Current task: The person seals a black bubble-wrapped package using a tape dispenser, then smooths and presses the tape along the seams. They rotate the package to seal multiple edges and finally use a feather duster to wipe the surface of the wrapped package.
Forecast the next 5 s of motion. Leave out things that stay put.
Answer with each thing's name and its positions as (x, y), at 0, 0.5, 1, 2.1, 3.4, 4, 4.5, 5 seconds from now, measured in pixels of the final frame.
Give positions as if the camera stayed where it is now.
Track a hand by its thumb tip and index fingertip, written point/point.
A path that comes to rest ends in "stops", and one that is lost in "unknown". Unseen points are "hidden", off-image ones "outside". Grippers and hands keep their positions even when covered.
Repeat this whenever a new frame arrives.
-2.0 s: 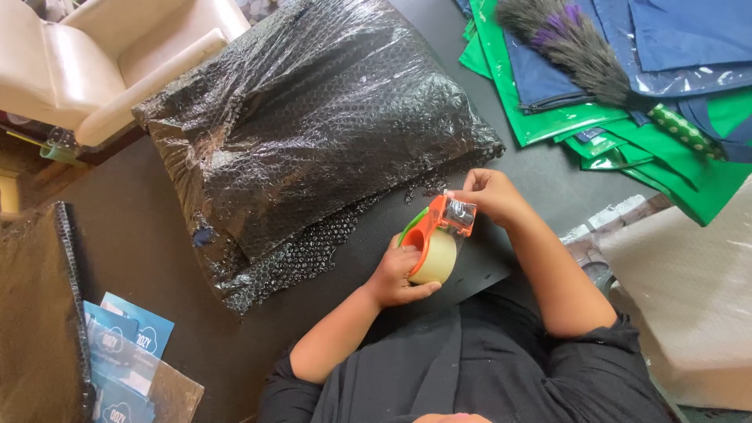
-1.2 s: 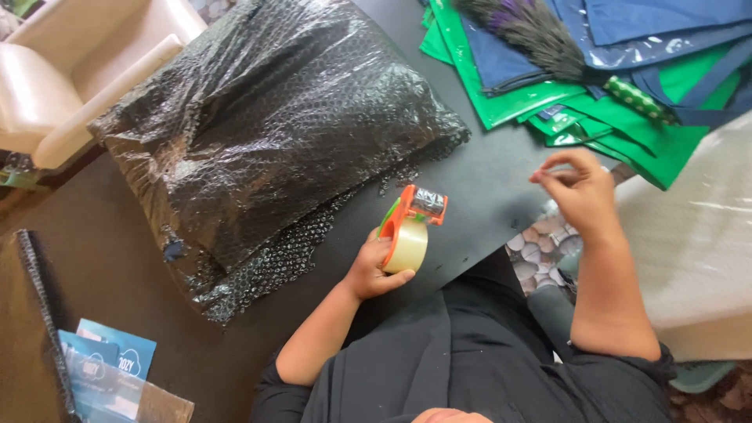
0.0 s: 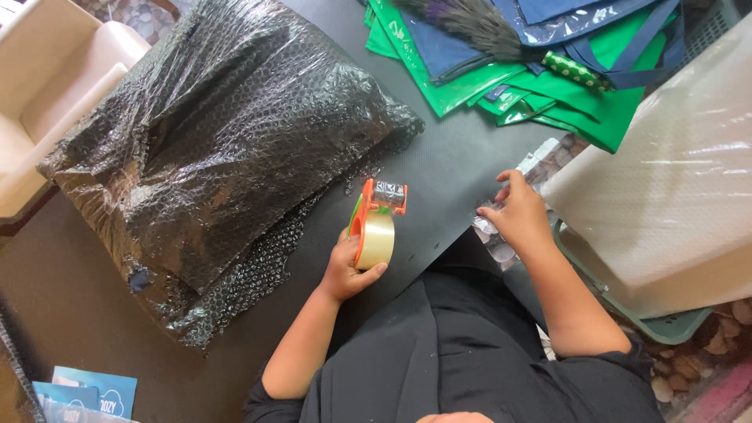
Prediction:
strip of clear tape: hidden hidden hidden hidden (404, 176) (380, 199) (389, 200) (408, 184)
left hand: (384, 267)/(380, 250) (384, 265)/(379, 249) (389, 255)/(374, 231) (381, 259)/(373, 243) (373, 267)/(368, 257) (371, 260)/(367, 256) (370, 260)/(362, 263) (375, 267)/(370, 263)
right hand: (483, 213)/(501, 183) (492, 215)/(511, 191) (423, 193)/(428, 175) (364, 212)/(365, 202) (405, 158)/(414, 156) (390, 195)/(400, 194) (399, 197)/(420, 197) (398, 168)/(419, 166)

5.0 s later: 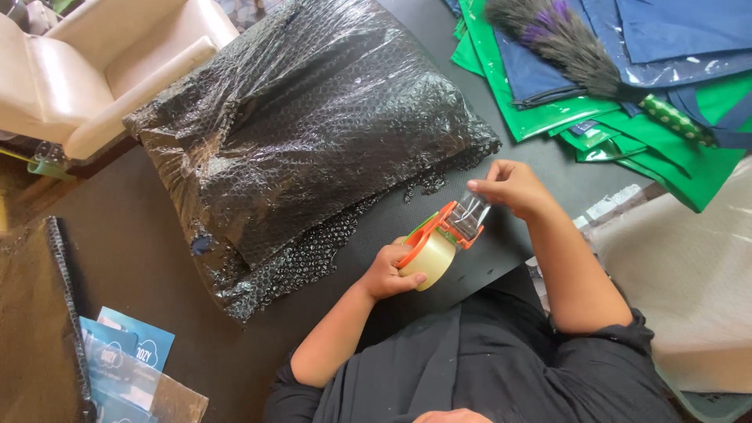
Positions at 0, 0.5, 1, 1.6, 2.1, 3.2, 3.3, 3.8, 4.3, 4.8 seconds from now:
orange tape dispenser with clear tape roll: (432, 249) (433, 249) (433, 250) (432, 248) (431, 246) (434, 248) (433, 248) (432, 248) (433, 246) (423, 228)
strip of clear tape: (474, 203) (466, 213) (592, 199) (637, 207) (635, 217) (527, 279) (526, 280) (524, 280) (524, 278) (523, 273)
left hand: (425, 280)/(419, 274) (424, 282)/(418, 274) (424, 277)/(418, 271) (422, 274)/(416, 272) (422, 272)/(418, 267) (427, 277)/(420, 272) (426, 276)/(420, 272) (423, 278)/(419, 272) (422, 274)/(419, 271) (426, 262)/(422, 245)
right hand: (466, 186)/(488, 187) (461, 211)/(476, 207) (592, 194)/(592, 193) (628, 245)/(645, 230) (610, 232)/(651, 209) (522, 269)/(535, 239) (521, 271)/(537, 239) (521, 267)/(537, 239) (525, 270)/(545, 244) (537, 247)/(553, 228)

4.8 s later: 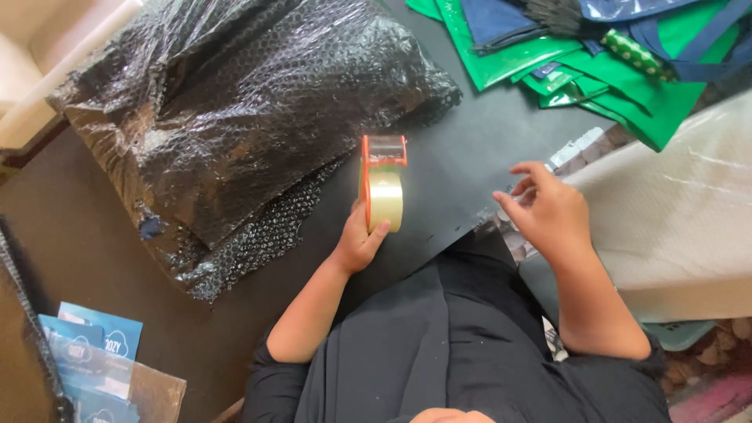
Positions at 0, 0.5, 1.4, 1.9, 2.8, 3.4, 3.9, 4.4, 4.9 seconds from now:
orange tape dispenser with clear tape roll: (383, 188) (388, 195) (388, 196) (401, 209) (404, 208) (406, 211) (411, 213) (396, 218) (254, 264)
strip of clear tape: hidden hidden hidden (446, 165) (427, 156) (432, 162) (438, 165) (437, 176) (473, 197)
left hand: (388, 223)/(384, 206) (394, 234)/(393, 208) (390, 229)/(388, 223) (403, 254)/(397, 238) (403, 245)/(394, 237) (404, 246)/(398, 238) (408, 248)/(395, 243) (398, 249)/(381, 245) (268, 296)/(257, 283)
right hand: (498, 197)/(513, 176) (404, 161)/(406, 145) (402, 183)/(409, 183) (461, 151)/(476, 153) (423, 155)/(440, 153) (426, 162)/(442, 163) (432, 166)/(448, 165) (437, 164)/(452, 160) (476, 185)/(482, 169)

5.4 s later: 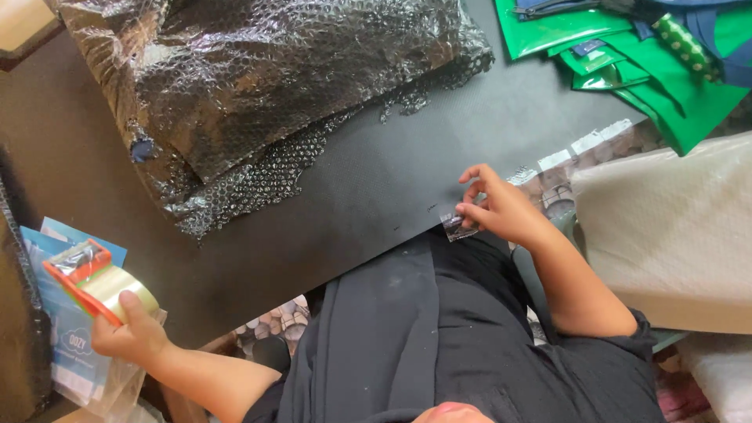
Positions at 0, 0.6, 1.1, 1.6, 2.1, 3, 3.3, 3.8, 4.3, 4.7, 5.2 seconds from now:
orange tape dispenser with clear tape roll: (103, 286) (114, 283) (127, 279) stops
black bubble-wrapped package: (268, 45) (268, 45) (268, 45) (268, 45) (268, 45) (268, 45) (268, 45) (274, 24) (268, 23) (298, 58) (303, 57)
strip of clear tape: (457, 223) (445, 221) (441, 227) (450, 221) (453, 220) (462, 212) stops
left hand: (126, 297)/(125, 300) (135, 280)/(133, 300) (156, 267)/(150, 288) (158, 267)/(153, 291) (136, 281)/(130, 284) (312, 164)/(304, 140) (314, 133)/(303, 108) (315, 135)/(290, 102) (310, 138)/(310, 129) (318, 148)/(327, 136) (332, 164)/(328, 134)
right hand: (459, 207)/(462, 187) (450, 209)/(459, 186) (445, 224)/(446, 206) (452, 207)/(460, 185) (453, 209)/(466, 180) (410, 173)/(397, 159) (341, 138)/(327, 126) (330, 126)/(319, 106) (333, 116)/(335, 116) (358, 157)/(360, 158) (341, 142)/(343, 141)

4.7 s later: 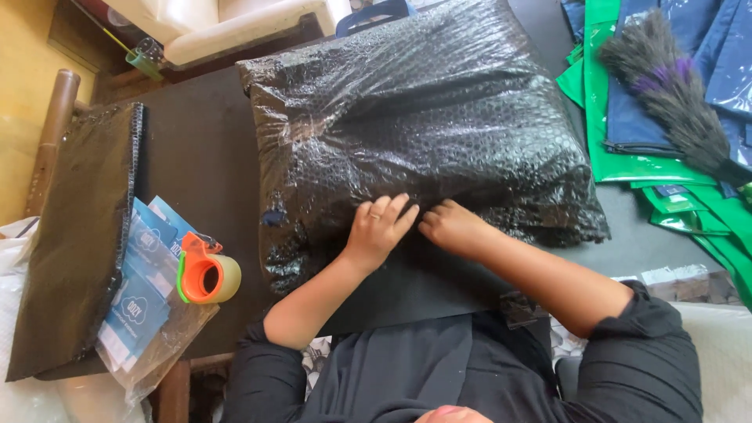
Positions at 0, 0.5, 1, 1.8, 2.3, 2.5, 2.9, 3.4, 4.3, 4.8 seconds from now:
black bubble-wrapped package: (417, 143) (429, 147) (437, 153) (434, 154) (440, 143) (438, 145) (437, 147) (438, 145) (432, 155) (424, 148)
left hand: (405, 214)/(416, 206) (409, 230)/(415, 205) (402, 221)/(408, 206) (401, 232)/(410, 220) (360, 232)/(367, 227) (363, 236)/(370, 229) (355, 227)/(360, 217) (351, 215)/(348, 208) (405, 226)/(405, 202) (412, 215)/(407, 190)
right hand: (430, 229)/(431, 230) (424, 214)/(427, 214) (430, 197)/(424, 174) (425, 199)/(422, 175) (424, 218)/(425, 216) (429, 215)/(421, 208) (436, 220)/(433, 217) (421, 231)/(408, 214) (452, 212)/(442, 191) outside

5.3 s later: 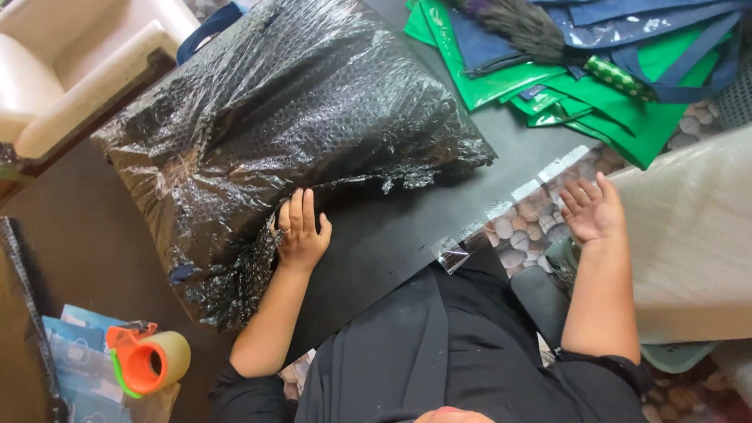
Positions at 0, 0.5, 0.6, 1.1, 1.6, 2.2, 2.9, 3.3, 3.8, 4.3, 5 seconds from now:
black bubble-wrapped package: (294, 136) (300, 139) (298, 137) (298, 140) (291, 142) (289, 142) (285, 142) (287, 141) (287, 138) (290, 137) (294, 94)
strip of clear tape: (576, 156) (577, 148) (555, 122) (313, 221) (305, 223) (314, 219) (302, 212) (299, 206) hidden hidden hidden
left hand: (321, 213)/(309, 192) (324, 212)/(314, 191) (323, 212)/(315, 192) (322, 211)/(318, 190) (325, 219)/(320, 207) (324, 214)/(321, 214) (323, 234)/(317, 208) (320, 231)/(312, 222) (324, 223)/(314, 215) (321, 225)/(310, 208) (283, 261)/(263, 243)
right hand: (598, 174)/(576, 177) (588, 147)/(591, 152) (564, 138)/(570, 148) (344, 221)/(341, 212) (329, 220)/(327, 213) (341, 202)/(337, 201) (335, 198)/(337, 192) (330, 195)/(331, 196) (313, 187)/(314, 184) (315, 190)/(314, 188) (363, 106)/(360, 101)

